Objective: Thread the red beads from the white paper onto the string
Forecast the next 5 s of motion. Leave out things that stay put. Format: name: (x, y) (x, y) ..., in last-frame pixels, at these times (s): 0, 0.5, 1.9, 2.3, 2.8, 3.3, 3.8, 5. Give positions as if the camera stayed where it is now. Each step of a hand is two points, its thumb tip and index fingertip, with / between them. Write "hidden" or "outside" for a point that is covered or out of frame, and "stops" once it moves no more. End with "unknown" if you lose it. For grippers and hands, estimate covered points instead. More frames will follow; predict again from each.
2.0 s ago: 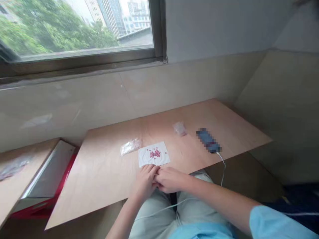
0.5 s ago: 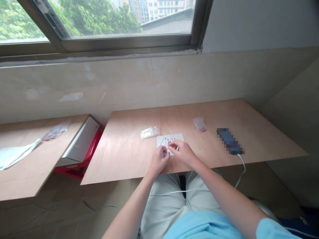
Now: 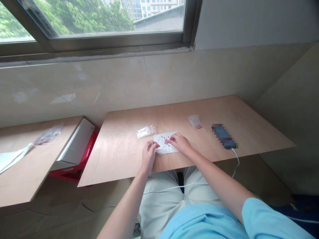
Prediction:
small clear zip bag: (153, 149) (157, 149) (157, 155) (156, 150) (158, 155) (159, 156) (159, 151) (158, 148)
left hand: (157, 145)/(157, 145) (164, 148)/(163, 146) (157, 145)/(157, 146) (165, 149)/(166, 146) (161, 146)/(162, 143) (160, 145)/(161, 144) (166, 149)/(165, 147) (166, 149)/(162, 145)
right hand: (171, 141)/(170, 141) (171, 136)/(170, 137) (165, 151)/(164, 152) (160, 143)/(157, 143) (176, 144)/(175, 142) (174, 145)/(175, 144) (168, 138)/(167, 138) (175, 143)/(174, 142)

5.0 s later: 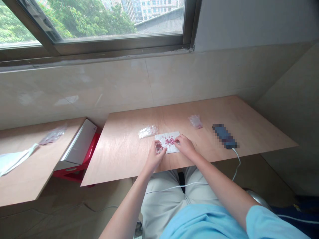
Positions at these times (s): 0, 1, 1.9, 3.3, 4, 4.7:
small clear zip bag: (159, 148) (164, 151) (159, 149) (162, 154) (167, 154) (183, 155)
left hand: (167, 148)/(163, 145) (170, 152)/(168, 145) (165, 147)/(165, 143) (165, 146)/(164, 146) (165, 145)/(173, 144) (178, 151)/(179, 151)
right hand: (175, 143)/(175, 142) (169, 142)/(168, 143) (174, 142)/(173, 142) (173, 131)/(172, 133) (181, 147)/(180, 148) (186, 152)/(186, 154)

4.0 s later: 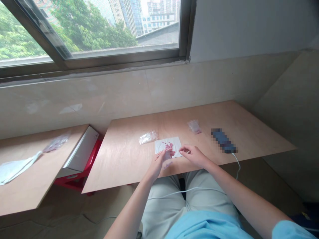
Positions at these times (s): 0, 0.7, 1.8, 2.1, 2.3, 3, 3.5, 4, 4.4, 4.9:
small clear zip bag: (167, 159) (181, 160) (181, 162) (182, 162) (182, 163) (184, 164) (183, 163) (178, 155) (181, 163) (195, 127)
left hand: (165, 150)/(172, 149) (177, 156)/(178, 155) (178, 157)/(179, 158) (179, 159)/(180, 159) (180, 159)/(181, 160) (181, 161)/(182, 161) (180, 160)/(180, 160) (172, 154)/(172, 154) (177, 158)/(177, 158) (173, 157)/(174, 153)
right hand: (181, 152)/(179, 153) (185, 157)/(186, 159) (183, 159)/(181, 158) (183, 159)/(182, 159) (183, 159)/(182, 159) (183, 160)/(183, 161) (184, 159)/(183, 159) (187, 151)/(186, 153) (182, 162)/(179, 156) (195, 122)/(197, 117)

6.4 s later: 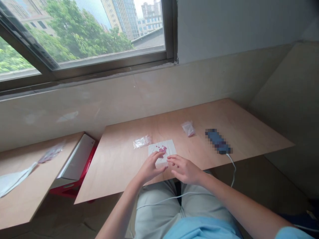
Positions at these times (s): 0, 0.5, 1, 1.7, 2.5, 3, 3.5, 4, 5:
left hand: (166, 167)/(166, 155) (166, 179)/(170, 174) (155, 169)/(157, 166) (157, 163)/(157, 163) stops
right hand: (174, 172)/(167, 162) (170, 187)/(166, 183) (163, 177)/(154, 175) (168, 150)/(166, 150) (168, 154)/(166, 154) (167, 149)/(167, 151) (166, 157)/(165, 156) (166, 149)/(166, 151) (160, 157)/(159, 158)

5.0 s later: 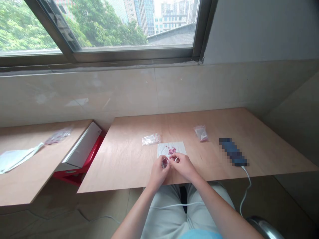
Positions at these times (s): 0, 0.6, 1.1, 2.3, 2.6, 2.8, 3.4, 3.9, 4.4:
small clear zip bag: (165, 163) (157, 160) (160, 162) (160, 167) (161, 169) (160, 168) (162, 167) (162, 168) (163, 165)
left hand: (169, 164)/(169, 162) (163, 157)/(165, 155) (169, 161)/(170, 158) (165, 158)/(165, 157) (166, 159)/(166, 158) (166, 160)/(166, 158) (168, 160)/(167, 159) (169, 161)/(168, 159) (171, 164)/(170, 160)
right hand: (173, 158)/(172, 158) (168, 145)/(167, 147) (165, 154)/(162, 154) (169, 148)/(170, 147) (169, 147)/(169, 147) (171, 140)/(170, 142) (179, 144)/(178, 145) (174, 147)/(175, 148) (168, 147)/(168, 149)

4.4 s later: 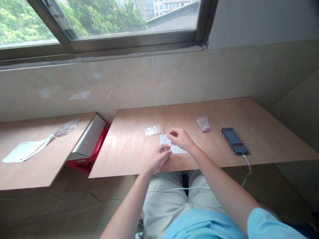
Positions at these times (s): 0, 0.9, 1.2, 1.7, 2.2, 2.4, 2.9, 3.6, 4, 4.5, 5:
small clear zip bag: (164, 153) (180, 161) (183, 161) (182, 157) (184, 157) (185, 158) (187, 161) (188, 162) (187, 157) (186, 160) (205, 122)
left hand: (172, 152)/(171, 149) (183, 150)/(189, 148) (184, 154)/(185, 151) (179, 151)/(179, 152) (180, 154)/(180, 156) (183, 156)/(182, 157) (187, 160)/(187, 161) (187, 161)/(188, 163) (182, 156)/(183, 158) (179, 153)/(179, 152) (174, 150)/(175, 149)
right hand: (169, 136)/(169, 139) (184, 160)/(182, 158) (187, 161)/(186, 163) (186, 159)/(185, 160) (186, 159)/(184, 154) (187, 158)/(185, 155) (189, 160)/(189, 161) (190, 160)/(189, 161) (194, 155)/(193, 157) (189, 158)/(187, 155) (208, 122)/(210, 120)

